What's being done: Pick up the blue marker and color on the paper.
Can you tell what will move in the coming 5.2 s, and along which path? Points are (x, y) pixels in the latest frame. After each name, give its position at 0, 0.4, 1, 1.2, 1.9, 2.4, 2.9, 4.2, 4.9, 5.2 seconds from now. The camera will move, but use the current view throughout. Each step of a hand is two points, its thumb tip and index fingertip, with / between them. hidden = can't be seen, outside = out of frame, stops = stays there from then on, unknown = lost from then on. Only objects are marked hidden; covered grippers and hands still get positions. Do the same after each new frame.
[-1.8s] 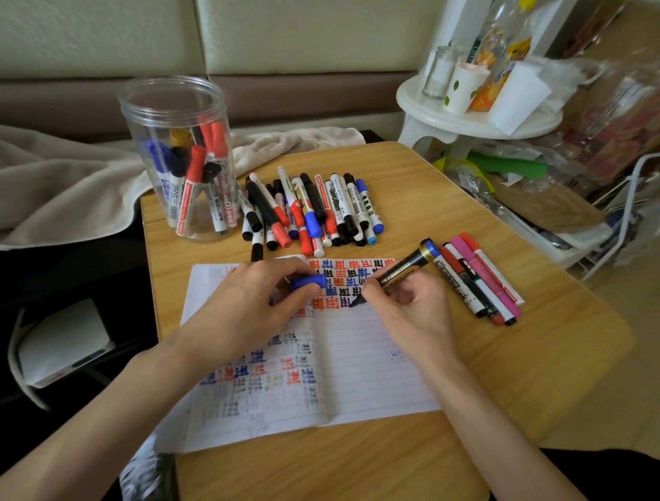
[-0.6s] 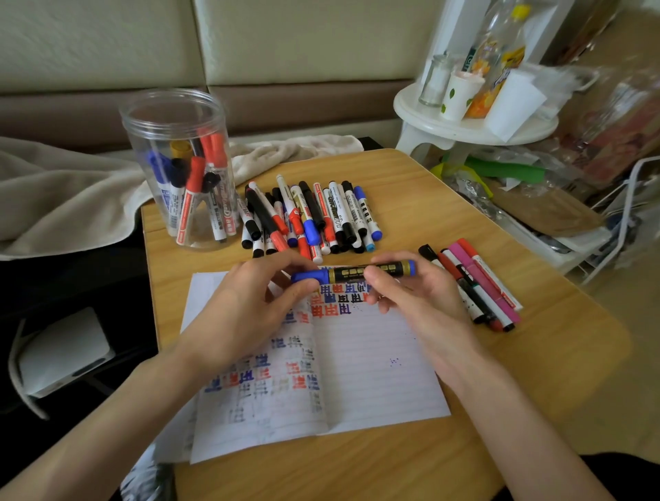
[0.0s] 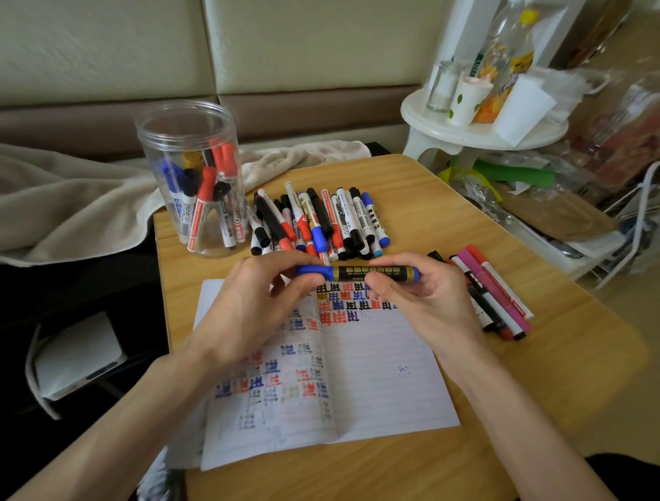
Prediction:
black and gold marker with blue end: (363, 274) (303, 182) (164, 47) (182, 81) (226, 202) stops
blue cap of black marker: (315, 273) (260, 149) outside (148, 28) (220, 172) stops
white and gold marker with blue end: (375, 220) (375, 220) (375, 220) (375, 220) (375, 220) (375, 220) (375, 220) (397, 240) (395, 275) (398, 275)
blue cap of white marker: (367, 199) (367, 199) (367, 199) (367, 199) (367, 199) (367, 199) (367, 199) (355, 242) (352, 283) (358, 284)
left hand: (320, 276)/(328, 265) (278, 166)/(285, 166) (125, 13)/outside (151, 41)/outside (231, 147)/(215, 136) (254, 163)/(239, 131) (331, 272)/(334, 258) (345, 276)/(347, 226) (372, 299)/(368, 282) (366, 288)/(359, 302)
right hand: (371, 283)/(372, 264) (358, 258)/(362, 226) (345, 273)/(350, 247) (341, 277)/(349, 248) (341, 274)/(347, 247) (348, 267)/(354, 242) (386, 258)/(390, 224) (437, 232)/(437, 227) (395, 264)/(385, 277) (395, 262)/(382, 279)

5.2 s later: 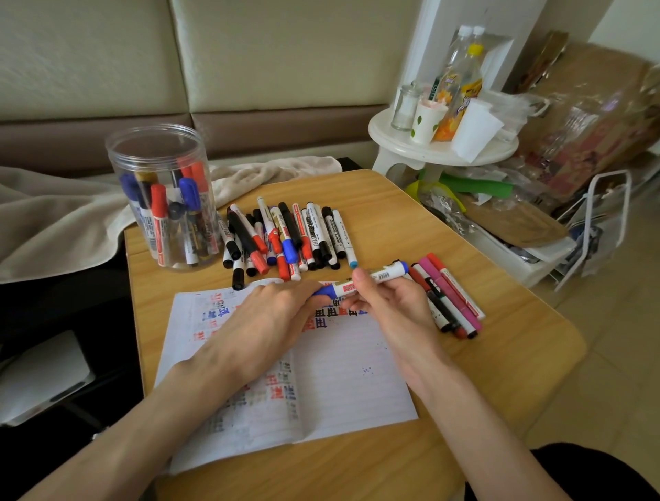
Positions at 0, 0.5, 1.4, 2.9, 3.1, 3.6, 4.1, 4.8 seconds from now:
white and gold marker with blue end: (360, 283) (353, 279) (354, 279) (349, 283) stops
blue cap of white marker: (325, 292) (316, 289) (318, 293) (306, 297) (304, 291) (310, 295) stops
left hand: (329, 296)/(323, 309) (322, 289)/(315, 314) (319, 290)/(322, 317) (309, 285)/(310, 315) (310, 290)/(312, 308) (317, 296)/(312, 311) (316, 299)/(315, 308) (314, 294)/(305, 320)
right hand: (356, 271)/(346, 287) (352, 272)/(340, 278) (339, 281)/(329, 281) (330, 284)/(323, 284) (333, 283)/(325, 276) (340, 274)/(333, 287) (337, 275)/(328, 274) (336, 280)/(329, 284)

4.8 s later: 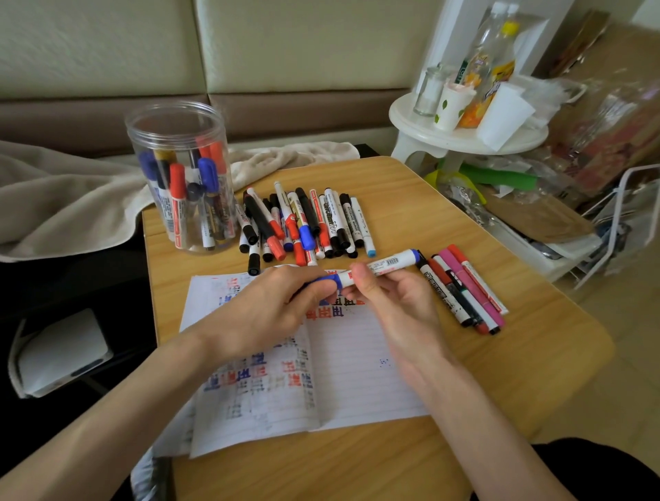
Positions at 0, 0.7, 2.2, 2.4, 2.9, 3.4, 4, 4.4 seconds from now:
white and gold marker with blue end: (369, 271) (369, 272) (406, 277) (393, 280) (391, 282) (391, 282) (389, 285) (395, 283)
blue cap of white marker: (329, 283) (328, 281) (304, 292) stops
left hand: (334, 282)/(323, 309) (331, 285)/(329, 290) (318, 301)/(312, 289) stops
right hand: (357, 268)/(348, 272) (355, 268)/(348, 276) (378, 279)/(380, 292) (363, 285)/(368, 294) (362, 289)/(365, 294) (361, 289)/(364, 293) (359, 296)/(364, 297) (366, 293)/(368, 287)

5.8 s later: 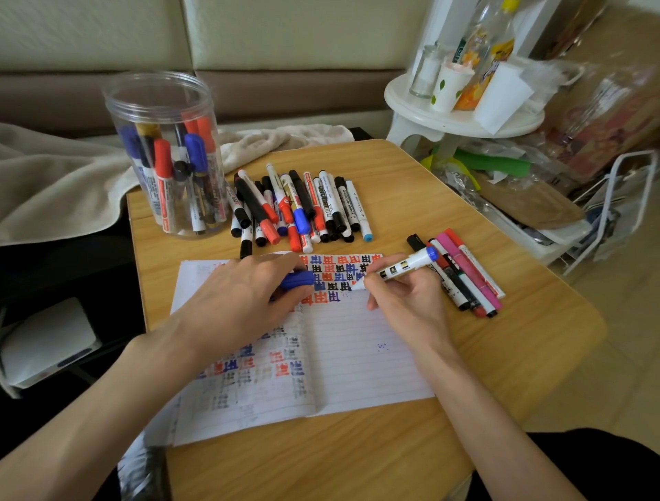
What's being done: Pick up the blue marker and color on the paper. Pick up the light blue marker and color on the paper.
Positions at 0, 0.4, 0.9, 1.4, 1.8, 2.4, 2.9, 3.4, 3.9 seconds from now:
white and gold marker with blue end: (397, 269) (397, 268) (396, 254) (352, 264) (358, 266) (378, 282) (454, 276) (456, 299) (456, 299)
blue cap of white marker: (297, 279) (298, 276) (313, 270) (296, 260) (300, 255) (335, 260) (410, 252) stops
left hand: (310, 287)/(306, 276) (311, 286)/(309, 272) (327, 275)/(322, 269) (310, 268)/(316, 248) (309, 260)/(312, 247) (335, 273)/(336, 235) (348, 265)/(353, 246) (319, 250)/(334, 249) (314, 262)/(324, 253)
right hand: (369, 281)/(367, 274) (366, 281)/(365, 281) (362, 261)/(364, 253) (357, 273)/(350, 255) (354, 275)/(349, 252) (360, 289)/(370, 284) (416, 279)/(432, 266) (367, 241)/(381, 235) (380, 221)/(390, 224)

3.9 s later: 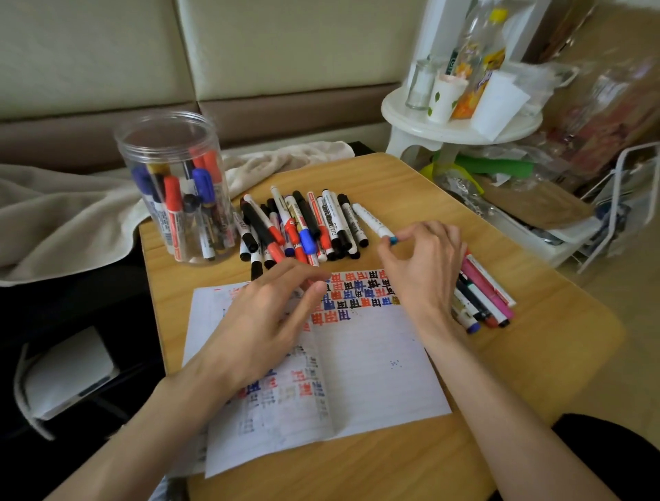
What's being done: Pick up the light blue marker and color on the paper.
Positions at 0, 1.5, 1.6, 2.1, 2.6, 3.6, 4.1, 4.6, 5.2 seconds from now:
white marker with light blue ends: (374, 223) (387, 281) (388, 281) (382, 274) (407, 259) (408, 279) (401, 282) (407, 285) (408, 286)
white marker cap with light blue end: hidden hidden hidden hidden (310, 273) (305, 288) stops
left hand: (322, 284)/(331, 274) (350, 294)/(351, 314) (348, 296)/(350, 314) (343, 286)/(345, 298) (317, 274)/(323, 285) (322, 317)/(317, 280) (324, 312)/(319, 279) (322, 311)/(317, 287) (321, 309)/(316, 286)
right hand: (385, 237)/(395, 239) (365, 280)/(355, 284) (364, 283)/(355, 284) (362, 273)/(353, 279) (387, 254)/(378, 261) (375, 288)/(375, 295) (368, 295)/(369, 300) (374, 296)/(375, 299) (374, 302)/(373, 297)

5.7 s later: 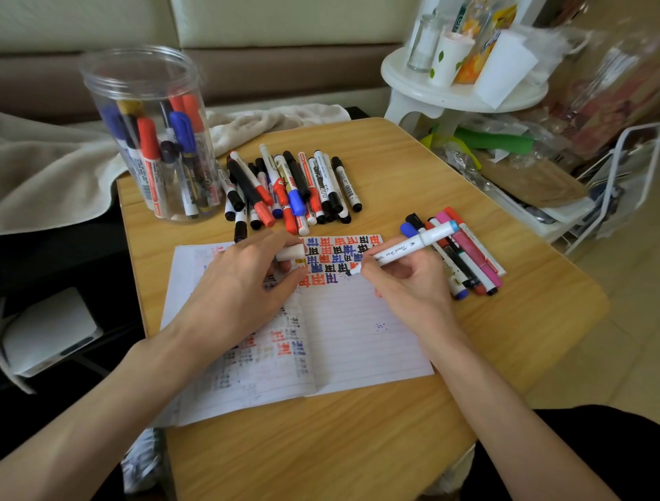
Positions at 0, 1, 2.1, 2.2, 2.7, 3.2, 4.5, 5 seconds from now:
white marker with light blue ends: (400, 249) (395, 252) (400, 249) (404, 246) (379, 243) (364, 248) (354, 254) (349, 256)
white marker cap with light blue end: (290, 252) (292, 254) (291, 253) (292, 252) (308, 258) (304, 252) (299, 251) (296, 248)
left hand: (305, 268)/(304, 248) (306, 268)/(307, 246) (305, 266)/(306, 248) (300, 260)/(305, 247) (316, 268)/(323, 241) (313, 259)/(317, 242) (307, 256)/(316, 235) (300, 252)/(311, 234)
right hand: (364, 264)/(365, 261) (360, 267)/(358, 267) (363, 263)/(364, 266) (367, 259)/(366, 259) (347, 253)/(348, 248) (366, 242)/(356, 244) (352, 264)/(355, 244) (346, 263)/(352, 248)

